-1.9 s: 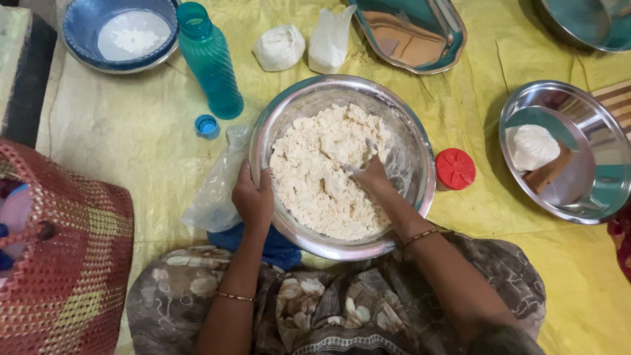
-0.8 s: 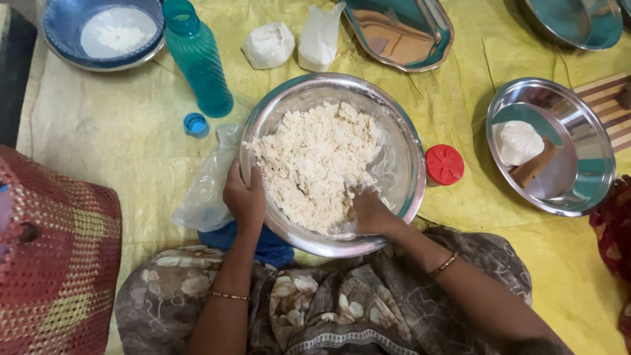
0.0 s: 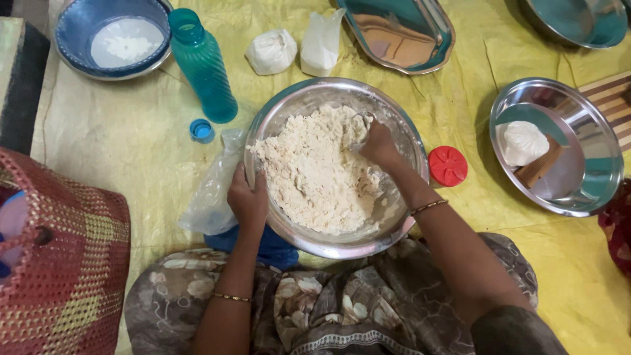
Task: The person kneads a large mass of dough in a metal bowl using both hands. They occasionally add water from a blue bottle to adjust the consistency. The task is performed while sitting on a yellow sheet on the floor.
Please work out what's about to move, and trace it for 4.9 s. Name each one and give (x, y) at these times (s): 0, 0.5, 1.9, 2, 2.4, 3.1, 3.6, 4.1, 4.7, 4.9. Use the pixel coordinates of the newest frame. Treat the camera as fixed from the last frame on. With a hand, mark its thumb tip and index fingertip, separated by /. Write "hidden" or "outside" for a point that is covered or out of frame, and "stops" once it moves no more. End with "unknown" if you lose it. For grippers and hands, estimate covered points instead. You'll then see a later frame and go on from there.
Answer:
right hand: (352, 147)/(368, 128) (353, 148)/(369, 137) (343, 220)/(343, 183) (342, 215)/(340, 177) (359, 161)/(372, 152) (374, 174)/(383, 160) (317, 112)/(321, 108) (301, 203)/(293, 188) (346, 141)/(350, 122) (327, 113)/(329, 109)

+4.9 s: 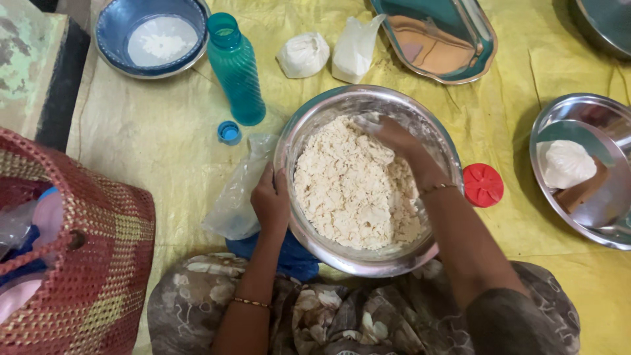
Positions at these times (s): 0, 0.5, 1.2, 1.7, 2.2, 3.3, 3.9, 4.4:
crumbly dough mass: (355, 183) (361, 184) (366, 186) (368, 184) stops
left hand: (281, 171)/(270, 163) (280, 169)/(267, 163) (280, 170)/(269, 164) (280, 171)/(269, 164) (283, 174)/(271, 165) (258, 130)/(232, 114) (253, 82)/(197, 58) (254, 99)/(197, 52)
right hand: (357, 122)/(358, 117) (302, 212)/(305, 188) (380, 193)/(379, 170) (316, 213)/(312, 199) (374, 233)/(349, 218) (368, 192)/(367, 175) (372, 177)/(378, 171) (388, 156)/(383, 153)

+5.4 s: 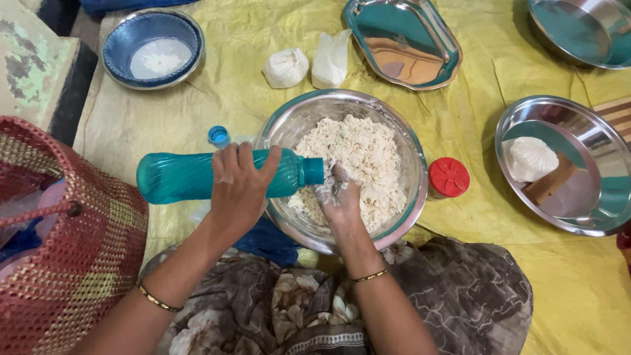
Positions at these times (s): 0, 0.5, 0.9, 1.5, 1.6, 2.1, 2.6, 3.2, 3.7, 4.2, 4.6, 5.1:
teal plastic water bottle: (227, 175) (228, 173) (220, 176) (241, 169) (242, 167) (226, 161) (236, 170) (266, 171) (260, 171) (197, 140) (146, 97) (148, 110)
left hand: (250, 177)/(275, 144) (251, 175)/(271, 139) (257, 195)/(252, 139) (267, 166)/(289, 137) (265, 164)/(287, 133) (265, 175)/(245, 120) (270, 185)/(256, 129) (291, 166)/(312, 139) (281, 168)/(300, 134) (227, 150)/(171, 111) (176, 117)/(107, 92) (172, 122)/(113, 106)
right hand: (340, 164)/(328, 159) (334, 146)/(328, 144) (342, 168)/(340, 179) (347, 157)/(341, 158) (342, 155)/(334, 155) (371, 102)/(372, 117) (375, 150)/(366, 155) (367, 152)/(362, 156) (351, 182)/(357, 196) (378, 111)/(374, 121) (376, 124)/(376, 122) (356, 130)/(369, 131)

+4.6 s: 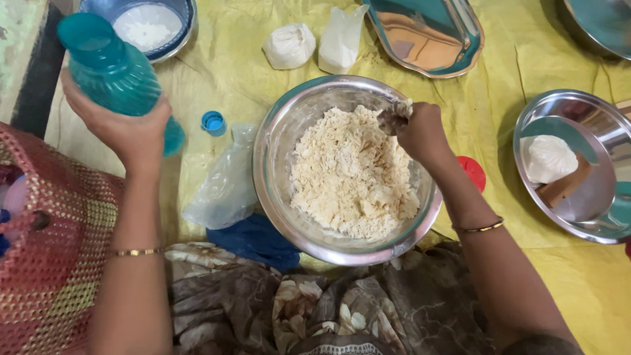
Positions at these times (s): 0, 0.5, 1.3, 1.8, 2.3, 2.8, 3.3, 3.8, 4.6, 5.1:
teal plastic water bottle: (120, 83) (125, 94) (128, 98) stops
left hand: (158, 105)/(70, 74) (155, 107)/(83, 87) (262, 161)/(243, 147) (264, 161)/(244, 147) (265, 160)/(245, 146) (264, 160)/(246, 148) (262, 161)/(243, 149) stops
right hand: (389, 121)/(389, 117) (363, 122)/(377, 124) (287, 149)/(303, 151) (351, 234)/(337, 218) (373, 158)/(369, 127) (292, 147)/(293, 122) (332, 235)/(310, 221) (324, 147)/(321, 122) (364, 229)/(338, 216) (346, 169)/(333, 148)

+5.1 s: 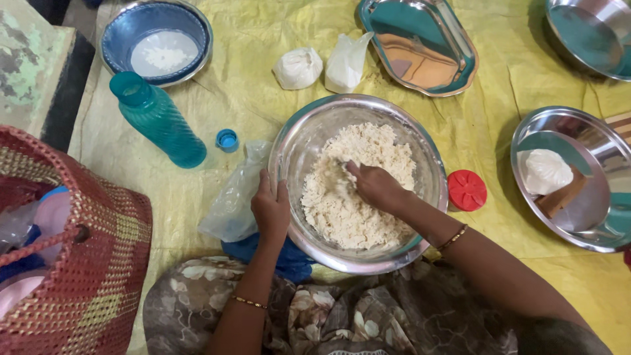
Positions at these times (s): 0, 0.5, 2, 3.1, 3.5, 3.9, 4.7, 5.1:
crumbly dough mass: (358, 186) (356, 185) (349, 180) (342, 180) (341, 186) (337, 185) stops
left hand: (283, 181)/(263, 170) (287, 183)/(274, 176) (285, 189)/(272, 190) (287, 194)/(264, 176) (281, 192)/(262, 172) stops
right hand: (360, 185)/(347, 165) (321, 168)/(314, 138) (339, 177)/(340, 164) (381, 177)/(378, 133) (394, 154)/(408, 118) (372, 215)/(383, 198) (365, 182)/(374, 172) (380, 186)/(385, 172)

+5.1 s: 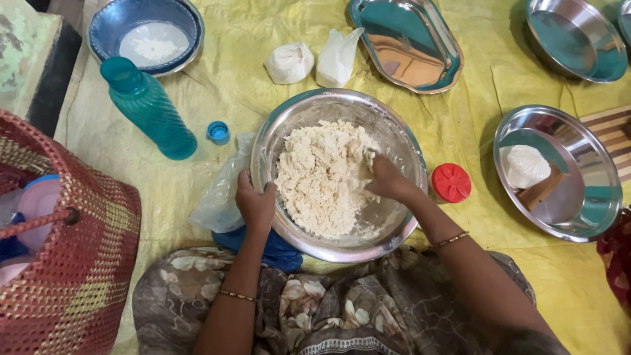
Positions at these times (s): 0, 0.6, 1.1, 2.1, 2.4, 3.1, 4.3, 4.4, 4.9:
crumbly dough mass: (324, 177) (326, 179) (331, 181) (337, 179) (336, 180) (345, 183) stops
left hand: (270, 184)/(254, 170) (269, 177)/(257, 172) (269, 173)/(259, 164) stops
right hand: (370, 181)/(375, 168) (372, 160)/(381, 157) (295, 148)/(304, 142) (371, 172)/(373, 144) (322, 143)/(334, 131) (353, 243)/(335, 211) (345, 228)/(333, 199) (349, 216)/(344, 187) (295, 180)/(293, 149)

